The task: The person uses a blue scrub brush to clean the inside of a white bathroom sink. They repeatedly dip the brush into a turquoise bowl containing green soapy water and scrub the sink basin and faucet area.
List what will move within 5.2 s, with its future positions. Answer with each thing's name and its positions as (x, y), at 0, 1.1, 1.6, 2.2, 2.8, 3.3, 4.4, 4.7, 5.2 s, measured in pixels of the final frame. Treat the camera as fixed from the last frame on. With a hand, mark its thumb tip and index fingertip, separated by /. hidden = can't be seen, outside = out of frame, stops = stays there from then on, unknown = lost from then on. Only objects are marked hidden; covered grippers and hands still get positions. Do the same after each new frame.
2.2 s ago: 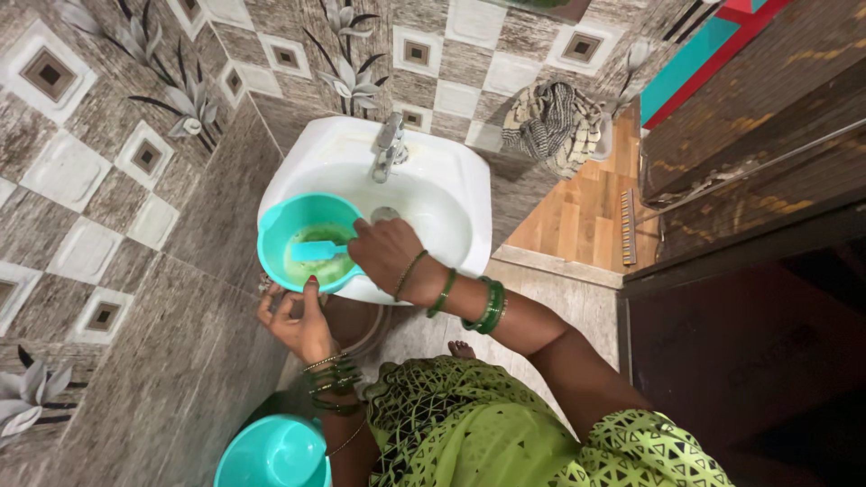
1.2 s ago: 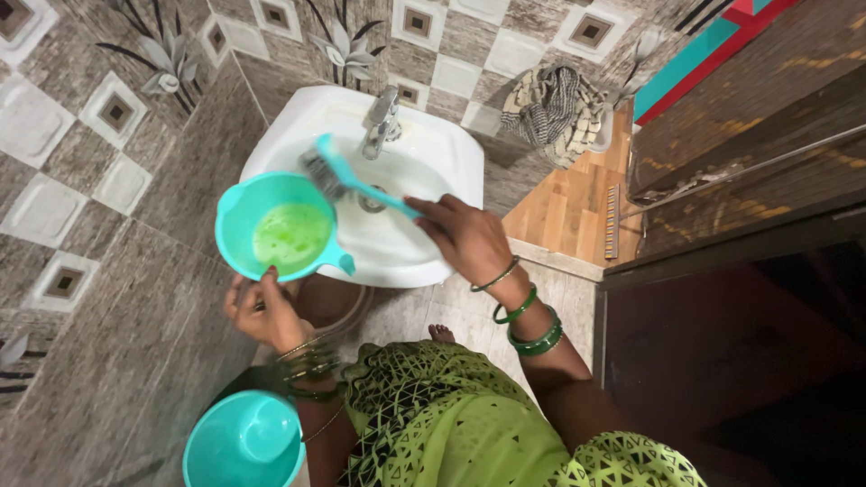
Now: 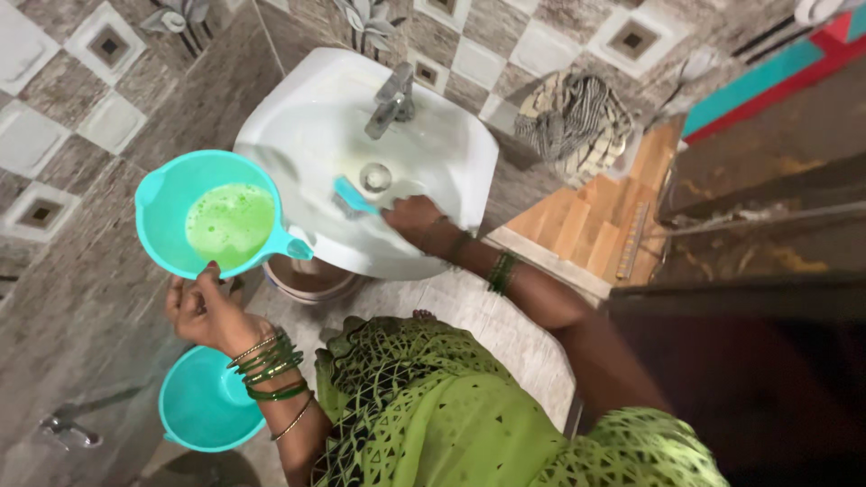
turquoise plastic mug: (210, 215) (286, 270) (291, 235) (261, 212) (269, 200) (253, 207) (261, 205) (268, 205) (270, 202)
blue scrub brush: (368, 207) (333, 146) (390, 206) (335, 141) (424, 222) (364, 175) (359, 191) (360, 219) (352, 207)
left hand: (206, 268)/(220, 287) (308, 317)/(286, 330) (300, 283)/(308, 291) (256, 259)/(265, 276) (246, 246)/(248, 259) (235, 250)/(239, 266) (244, 250)/(247, 273) (248, 247)/(250, 269) (251, 246)/(249, 268)
right hand: (398, 220)/(393, 216) (336, 183)/(335, 160) (422, 217)/(397, 203) (375, 176)/(353, 159) (454, 243)/(442, 226) (376, 210)/(369, 191) (369, 224)/(370, 214) (373, 236)/(370, 221) (363, 224)/(360, 210)

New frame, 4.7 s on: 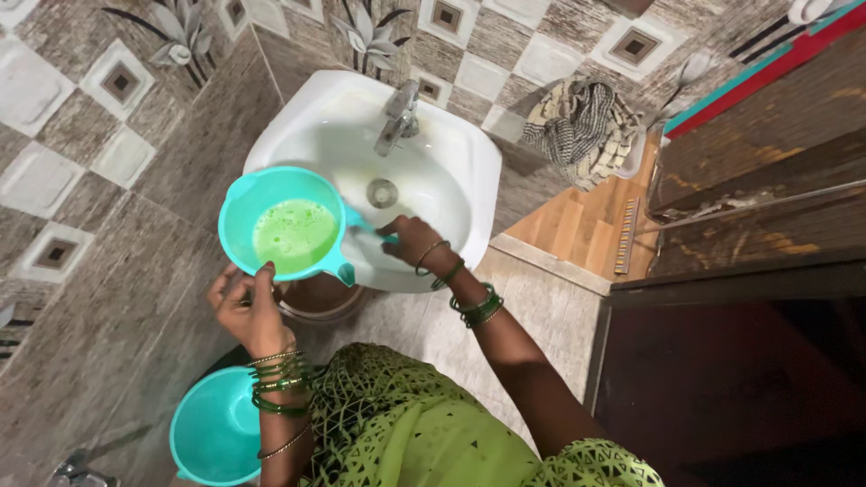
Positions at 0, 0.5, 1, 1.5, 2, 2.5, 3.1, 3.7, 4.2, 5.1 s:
turquoise plastic mug: (283, 223) (285, 220) (289, 219) (291, 218) (292, 213) (303, 219) (324, 218) (336, 226) (336, 224) (226, 246)
blue scrub brush: (371, 230) (362, 219) (406, 230) (446, 197) (411, 247) (441, 197) (438, 180) (430, 154) (371, 124) (309, 203)
left hand: (266, 266)/(269, 288) (269, 265)/(269, 286) (271, 263)/(270, 282) (273, 262)/(273, 276) (277, 261)/(274, 277) (286, 262)/(283, 276) (323, 265)/(325, 283) (343, 268)/(347, 284) (342, 266)/(343, 283) (222, 294)/(226, 297)
right hand: (385, 246)/(380, 231) (373, 235)/(370, 221) (437, 255)/(417, 238) (474, 217)/(461, 207) (445, 257)/(433, 247) (467, 213)/(461, 206) (465, 204)/(464, 204) (463, 177)/(444, 165) (406, 152)/(389, 136) (339, 212)/(327, 198)

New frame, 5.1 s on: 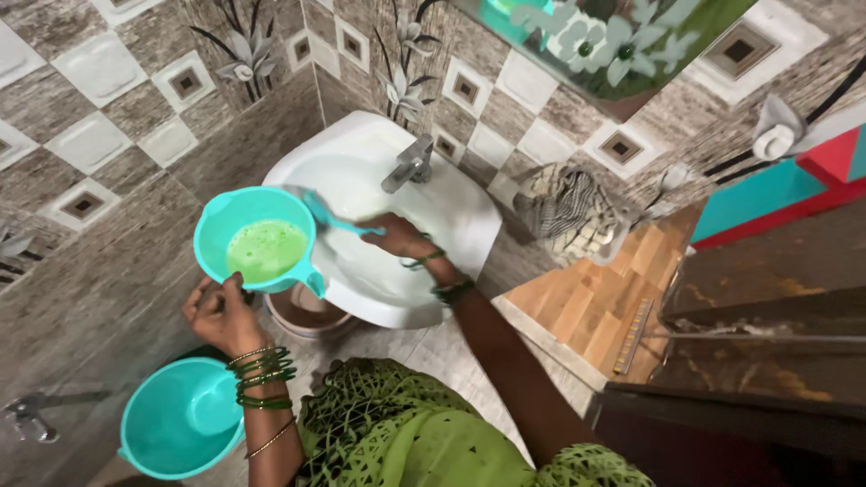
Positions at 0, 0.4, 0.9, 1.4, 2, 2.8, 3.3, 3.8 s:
turquoise plastic mug: (256, 239) (246, 224) (268, 214) (278, 224) (279, 234) (273, 240) (281, 264) (296, 282)
blue scrub brush: (338, 223) (392, 252) (358, 248) (412, 249) (338, 208) (325, 206) (356, 226) (379, 233)
left hand: (238, 279)/(240, 283) (224, 266)/(229, 273) (247, 251)/(246, 268) (262, 260)/(259, 278) (252, 269)/(251, 286) (251, 281)/(224, 282) (271, 306)/(237, 321) (294, 328)/(259, 345)
right hand: (362, 238)/(355, 223) (419, 269)/(411, 254) (375, 274)/(374, 256) (418, 272)/(417, 262) (348, 248)/(351, 228) (340, 229)/(338, 215) (394, 232)/(375, 224) (414, 239)/(395, 231)

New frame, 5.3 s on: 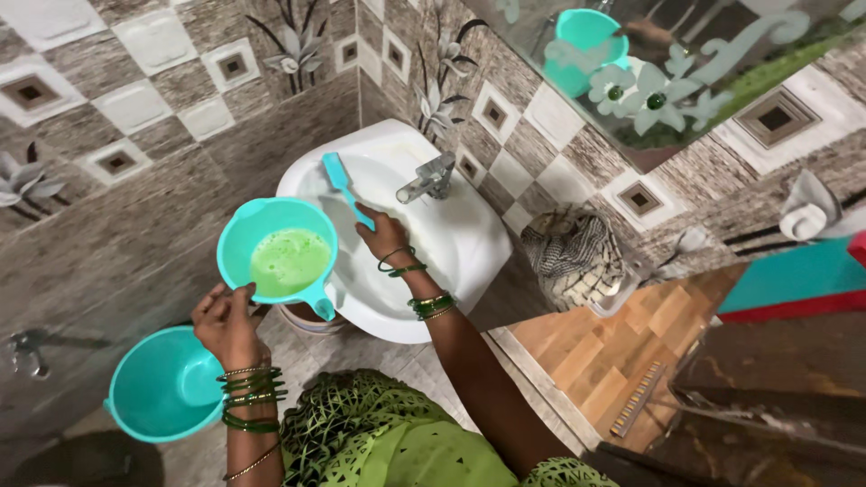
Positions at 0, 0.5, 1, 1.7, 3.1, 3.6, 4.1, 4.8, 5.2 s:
turquoise plastic mug: (277, 250) (269, 219) (263, 213) (271, 216) (292, 229) (325, 253) (352, 264) (358, 267) (359, 268)
blue scrub brush: (349, 196) (364, 188) (355, 179) (395, 224) (430, 221) (440, 220) (487, 236) (467, 227) (468, 244)
left hand: (248, 286)/(241, 294) (228, 246)/(224, 262) (229, 236)/(221, 253) (239, 241)/(230, 252) (260, 258)/(251, 268) (290, 278)/(281, 291) (332, 302)/(326, 315) (339, 309)/(332, 320) (338, 304)/(325, 309)
right hand: (357, 228)/(359, 204) (384, 223)/(374, 202) (360, 223)/(363, 195) (394, 256)/(400, 235) (429, 252)/(439, 239) (439, 251)/(446, 236) (492, 270)/(496, 255) (475, 260)/(479, 244) (476, 279)/(480, 263)

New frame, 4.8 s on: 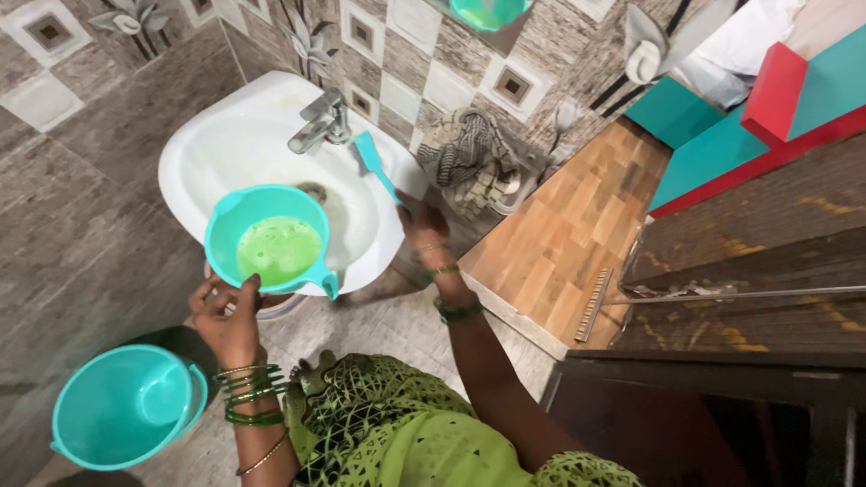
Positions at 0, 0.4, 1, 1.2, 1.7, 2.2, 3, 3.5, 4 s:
turquoise plastic mug: (267, 238) (270, 239) (263, 228) (262, 228) (247, 218) (193, 200) (201, 210) (211, 210) (210, 212)
blue scrub brush: (382, 176) (386, 192) (383, 190) (377, 165) (355, 252) (354, 217) (347, 210) (326, 261) (330, 183)
left hand: (256, 284)/(252, 297) (255, 280)/(244, 288) (250, 269)/(243, 278) (246, 267)/(242, 283) (214, 254)/(211, 268) (169, 241)/(162, 259) (174, 242)/(153, 237) (179, 239)/(175, 253) (177, 240)/(172, 258)
right hand: (397, 207)/(398, 191) (402, 226)/(403, 209) (399, 222)/(401, 205) (390, 199)/(394, 186) (381, 284)/(379, 267) (378, 241)/(373, 229) (363, 233)/(361, 222) (347, 279)/(345, 267) (350, 216)/(344, 197)

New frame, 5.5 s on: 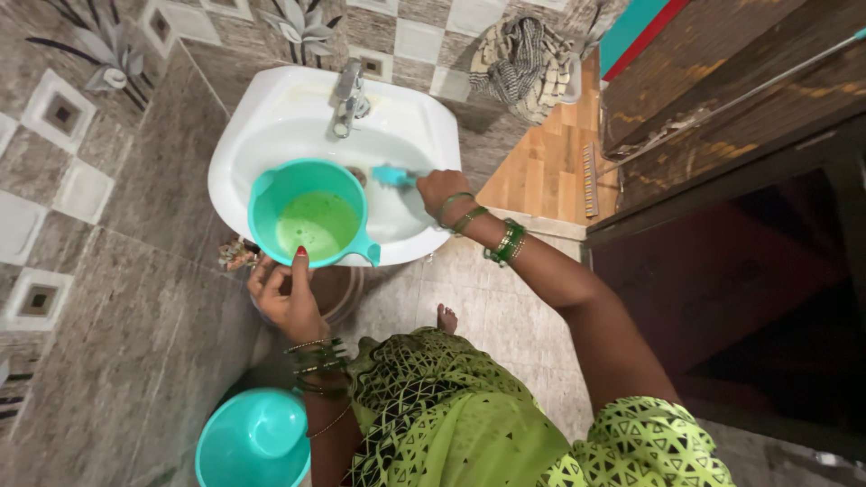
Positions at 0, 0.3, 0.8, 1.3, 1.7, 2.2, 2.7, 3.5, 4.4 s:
turquoise plastic mug: (309, 212) (311, 214) (313, 213) (314, 211) (330, 213) (387, 209) (406, 205) (417, 202) (435, 195)
blue scrub brush: (409, 180) (381, 183) (416, 206) (395, 203) (433, 212) (472, 169) (473, 112) (485, 118) (495, 152)
left hand: (302, 255)/(304, 271) (302, 255)/(303, 273) (303, 255)/(306, 268) (302, 253)/(307, 264) (324, 254)/(314, 255) (371, 248)/(368, 259) (405, 245)/(404, 255) (428, 241)/(403, 248) (440, 233)/(435, 241)
right hand: (431, 194)/(430, 193) (401, 208)/(399, 206) (445, 209)/(436, 203) (417, 208)/(410, 205) (470, 229)/(459, 216) (491, 201)/(491, 183) (497, 139)/(497, 124) (509, 147)/(504, 127) (519, 184)/(519, 163)

